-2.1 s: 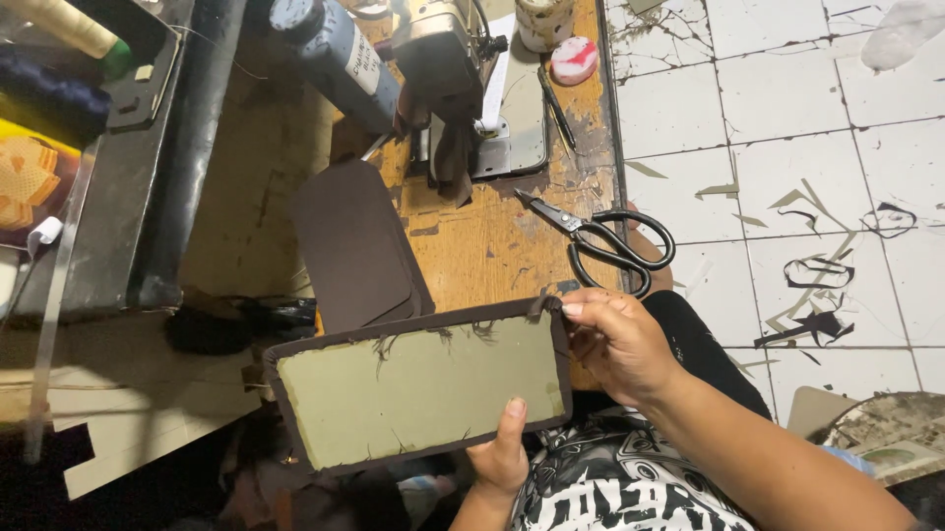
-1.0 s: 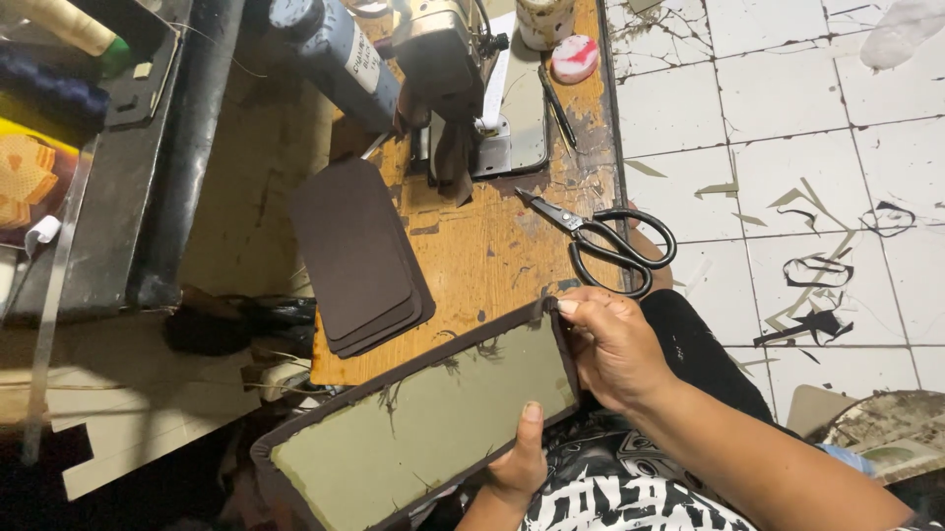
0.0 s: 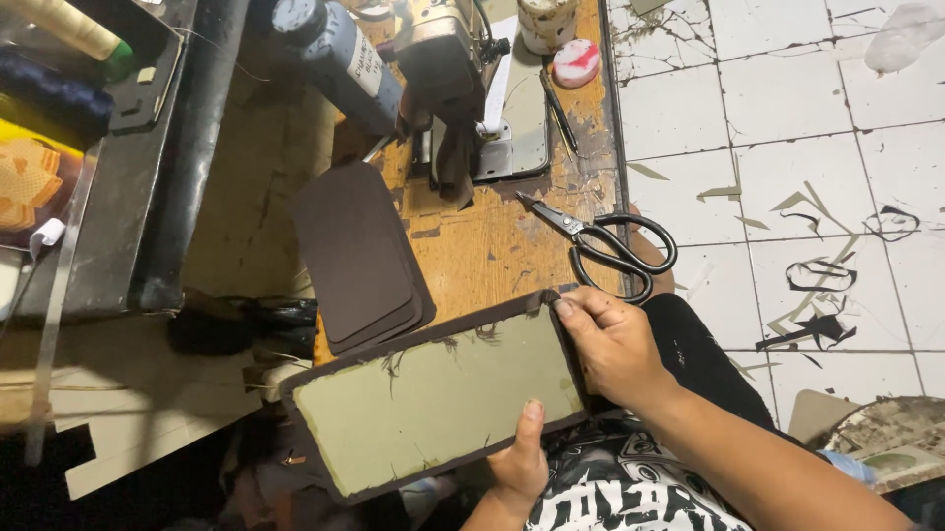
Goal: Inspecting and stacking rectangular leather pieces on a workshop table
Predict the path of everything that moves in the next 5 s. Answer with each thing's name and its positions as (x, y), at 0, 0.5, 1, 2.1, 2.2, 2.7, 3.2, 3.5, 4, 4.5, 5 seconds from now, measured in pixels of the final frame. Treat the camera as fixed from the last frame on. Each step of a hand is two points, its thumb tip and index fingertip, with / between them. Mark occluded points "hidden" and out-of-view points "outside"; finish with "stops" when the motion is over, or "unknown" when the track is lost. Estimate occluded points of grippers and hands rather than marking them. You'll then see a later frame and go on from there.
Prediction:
brown leather panel with olive backing: (439, 395) (428, 375) (414, 344) (444, 344) (457, 345) (483, 352) (506, 370) (515, 379) (514, 357) (521, 380) (513, 389)
left hand: (534, 405)/(515, 384) (514, 406)/(488, 381) (481, 414)/(459, 376) (500, 418)/(490, 385) (510, 426)/(500, 390) (494, 425)/(485, 374) (488, 408)/(504, 388) (496, 413)/(511, 388) (492, 397)/(510, 375) (417, 347)/(411, 383) (361, 369)/(415, 344)
right hand: (562, 306)/(551, 314) (570, 305)/(555, 334) (560, 332)/(556, 346) (556, 349)/(566, 366) (558, 341)/(566, 364) (551, 323)/(549, 336) (558, 292)/(556, 319) (550, 284)/(546, 303) (553, 299)/(530, 295) (572, 320)/(548, 305) (569, 329)/(552, 326)

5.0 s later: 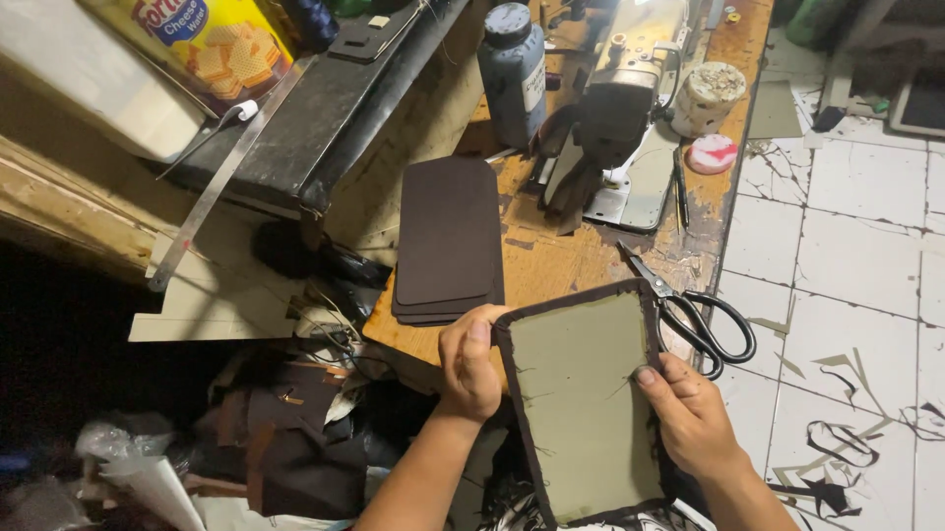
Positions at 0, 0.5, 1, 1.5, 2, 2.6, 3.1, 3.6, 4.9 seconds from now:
brown leather panel with olive backing: (585, 401) (561, 339) (638, 401) (629, 367) (658, 372) (699, 327) (674, 365) (635, 394) (622, 406)
left hand: (481, 323)/(521, 324) (413, 303)/(435, 323) (493, 323)/(494, 358) (469, 330)/(479, 361) (497, 335)/(496, 371) (546, 364)/(556, 396) (576, 394)/(548, 422) (551, 354)/(539, 388) (529, 315)/(551, 324)
right hand: (644, 373)/(624, 365) (693, 401)/(647, 357) (729, 409)/(706, 381) (742, 388)/(729, 352) (775, 376)/(772, 346) (753, 355)/(753, 336) (731, 358)/(724, 327) (691, 378)/(671, 347) (681, 405)/(668, 368)

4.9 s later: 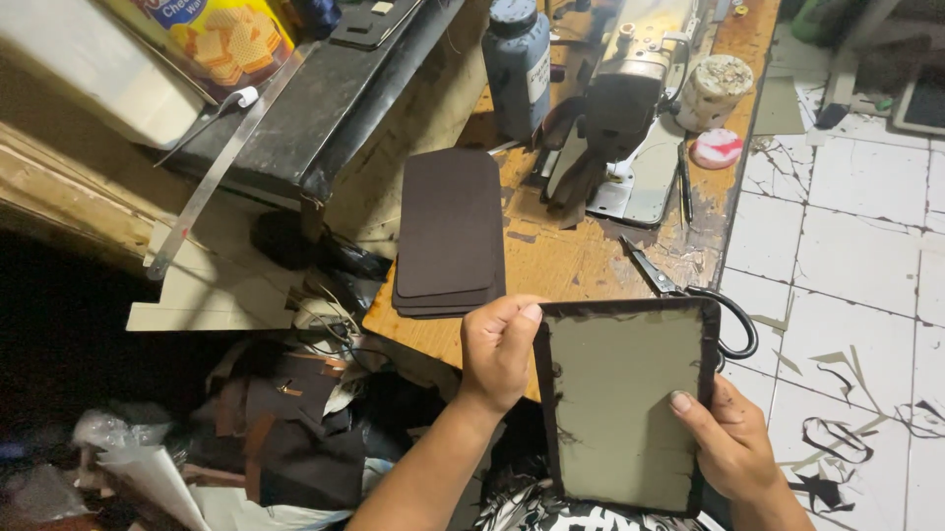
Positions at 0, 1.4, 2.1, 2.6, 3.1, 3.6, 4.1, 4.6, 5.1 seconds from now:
brown leather panel with olive backing: (625, 403) (621, 404) (599, 362) (647, 338) (672, 366) (664, 385) (650, 383) (572, 380) (547, 360)
left hand: (533, 310)/(555, 319) (528, 324)/(559, 317) (503, 293)/(515, 285) (495, 313)/(505, 344) (518, 330)/(523, 352) (517, 329)/(502, 359) (507, 327)/(496, 360) (479, 324)/(489, 299) (484, 313)/(458, 270)
right hand: (683, 401)/(670, 365) (681, 401)/(667, 378) (698, 396)/(670, 364) (730, 385)/(720, 361) (764, 400)/(748, 367) (762, 410)/(742, 374) (743, 412)/(730, 379) (659, 443)/(629, 419) (619, 395)/(606, 370)

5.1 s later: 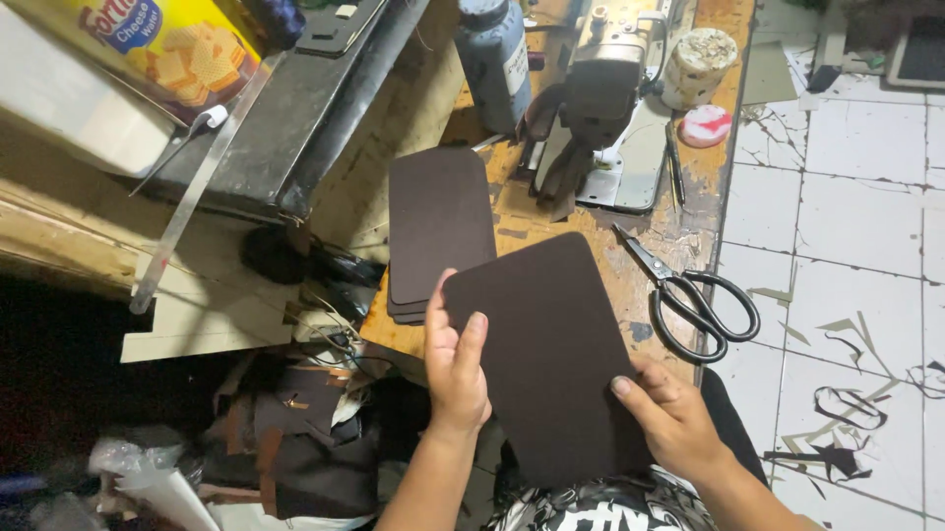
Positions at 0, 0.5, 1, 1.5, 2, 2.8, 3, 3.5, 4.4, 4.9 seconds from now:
brown leather panel with olive backing: (546, 358) (543, 370) (515, 375) (558, 397) (565, 411) (552, 414) (531, 363) (567, 365) (590, 418) (598, 426)
left hand: (477, 316)/(448, 274) (463, 314)/(463, 295) (479, 322)/(439, 283) (530, 351)/(511, 322) (580, 358)/(578, 340) (541, 350)/(539, 354) (418, 291)/(424, 289) (434, 330)/(453, 332) (587, 389)/(590, 370) (593, 381)/(584, 390)
right hand: (622, 387)/(607, 362) (613, 397)/(598, 378) (575, 421)/(565, 421) (603, 375)/(589, 358) (603, 411)/(590, 383) (589, 402)/(568, 382) (649, 380)/(639, 357) (696, 326)/(695, 312) (608, 394)/(601, 381) (606, 401)/(610, 397)

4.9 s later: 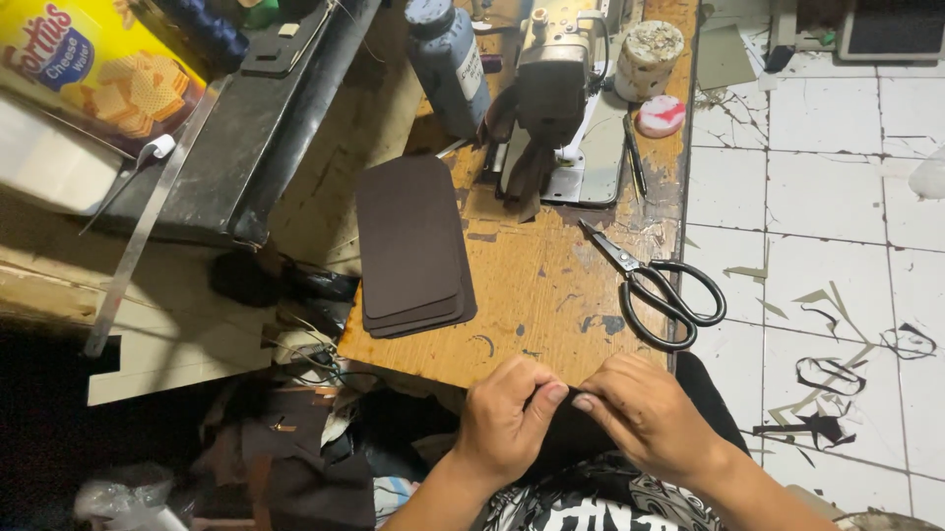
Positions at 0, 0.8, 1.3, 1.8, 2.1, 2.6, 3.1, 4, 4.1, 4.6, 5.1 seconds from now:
brown leather panel with olive backing: (570, 428) (557, 420) (544, 408) (561, 358) (575, 347) (597, 322) (600, 307) (539, 353) (513, 385) (508, 374) (542, 395)
left hand: (559, 385)/(553, 393) (540, 375)/(535, 378) (502, 360)/(499, 361) (464, 332)/(464, 300) (503, 357)/(504, 354) (530, 375)/(525, 392) (517, 382)/(512, 365) (527, 437)/(516, 329) (508, 426)/(513, 331) (441, 390)/(500, 353) (495, 395)/(520, 378)
right hand: (577, 402)/(582, 397) (589, 389)/(589, 393) (622, 383)/(616, 391) (617, 336)/(594, 334) (625, 318)/(605, 312) (652, 299)/(638, 315) (653, 298)/(639, 312) (579, 433)/(547, 374) (553, 478)/(515, 400) (590, 361)/(568, 353) (623, 304)/(594, 299)

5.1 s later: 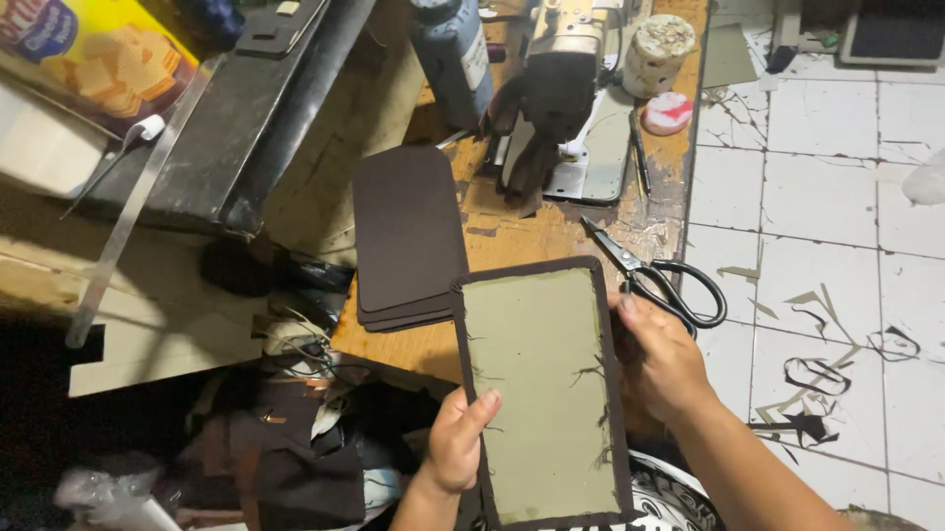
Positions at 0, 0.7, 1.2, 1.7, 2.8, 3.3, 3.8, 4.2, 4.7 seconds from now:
brown leather panel with olive backing: (540, 394) (550, 391) (552, 393) (557, 395) (555, 391) (557, 405) (555, 352) (502, 353) (546, 333)
left hand: (494, 394)/(518, 376) (504, 402)/(527, 380) (508, 401)/(532, 382) (511, 402)/(535, 383) (526, 410)/(534, 382) (480, 286)/(491, 308) (521, 382)/(502, 315) (484, 399)/(498, 373) (389, 265)/(350, 252)
right hand: (625, 305)/(595, 298) (619, 274)/(612, 278) (620, 277)/(623, 284) (625, 270)/(624, 279) (602, 284)/(584, 291) (601, 295)/(592, 308) (592, 330)/(569, 311) (564, 373)/(557, 339) (602, 342)/(592, 332)

